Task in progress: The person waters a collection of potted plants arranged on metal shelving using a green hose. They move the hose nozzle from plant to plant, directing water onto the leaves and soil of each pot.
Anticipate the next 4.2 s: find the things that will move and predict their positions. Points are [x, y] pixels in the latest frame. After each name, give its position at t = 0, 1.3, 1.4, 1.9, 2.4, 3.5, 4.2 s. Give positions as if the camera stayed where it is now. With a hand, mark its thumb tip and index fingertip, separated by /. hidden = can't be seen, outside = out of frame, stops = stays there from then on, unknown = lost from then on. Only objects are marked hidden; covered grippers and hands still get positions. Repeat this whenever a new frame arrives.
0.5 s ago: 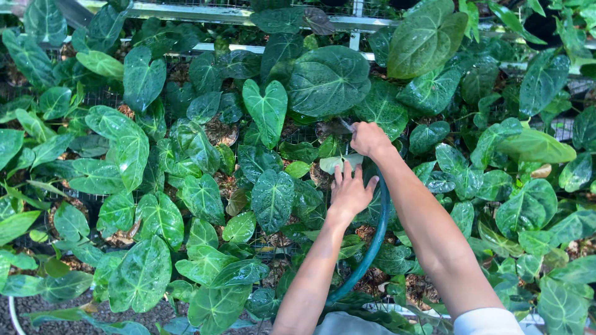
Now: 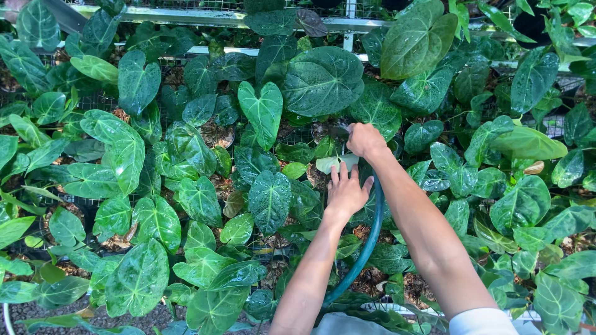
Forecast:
green garden hose: [376, 227] [380, 217] [379, 219] [378, 216] [377, 232] [394, 260] [396, 252]
left hand: [372, 179]/[353, 164] [375, 179]/[358, 161] [375, 179]/[359, 162] [378, 178]/[361, 160] [382, 191]/[368, 168] [380, 247]/[380, 220] [380, 242]/[382, 216]
right hand: [349, 135]/[347, 126] [347, 130]/[345, 124] [348, 134]/[347, 124] [352, 119]/[352, 118] [331, 143]/[325, 136] [360, 169]/[355, 164] [355, 170]/[351, 165]

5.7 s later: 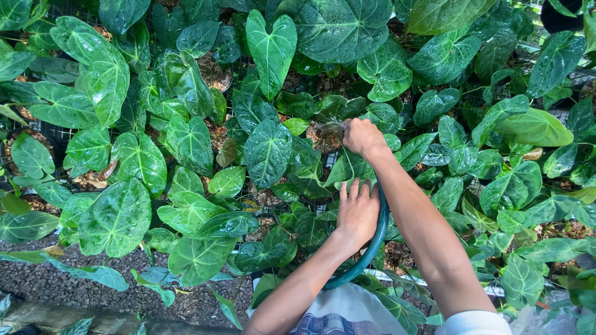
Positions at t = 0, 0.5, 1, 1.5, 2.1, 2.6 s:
green garden hose: [383, 221] [382, 218] [379, 217] [377, 224] [380, 219] [366, 220]
left hand: [370, 208]/[372, 185] [368, 205]/[374, 181] [313, 139]/[300, 129] [307, 153]/[287, 142] [326, 174]/[287, 132] [321, 179]/[289, 141]
right hand: [347, 128]/[343, 123] [358, 130]/[355, 125] [349, 137]/[345, 129] [346, 141]/[343, 131] [350, 138]/[347, 131] [321, 128]/[315, 125]

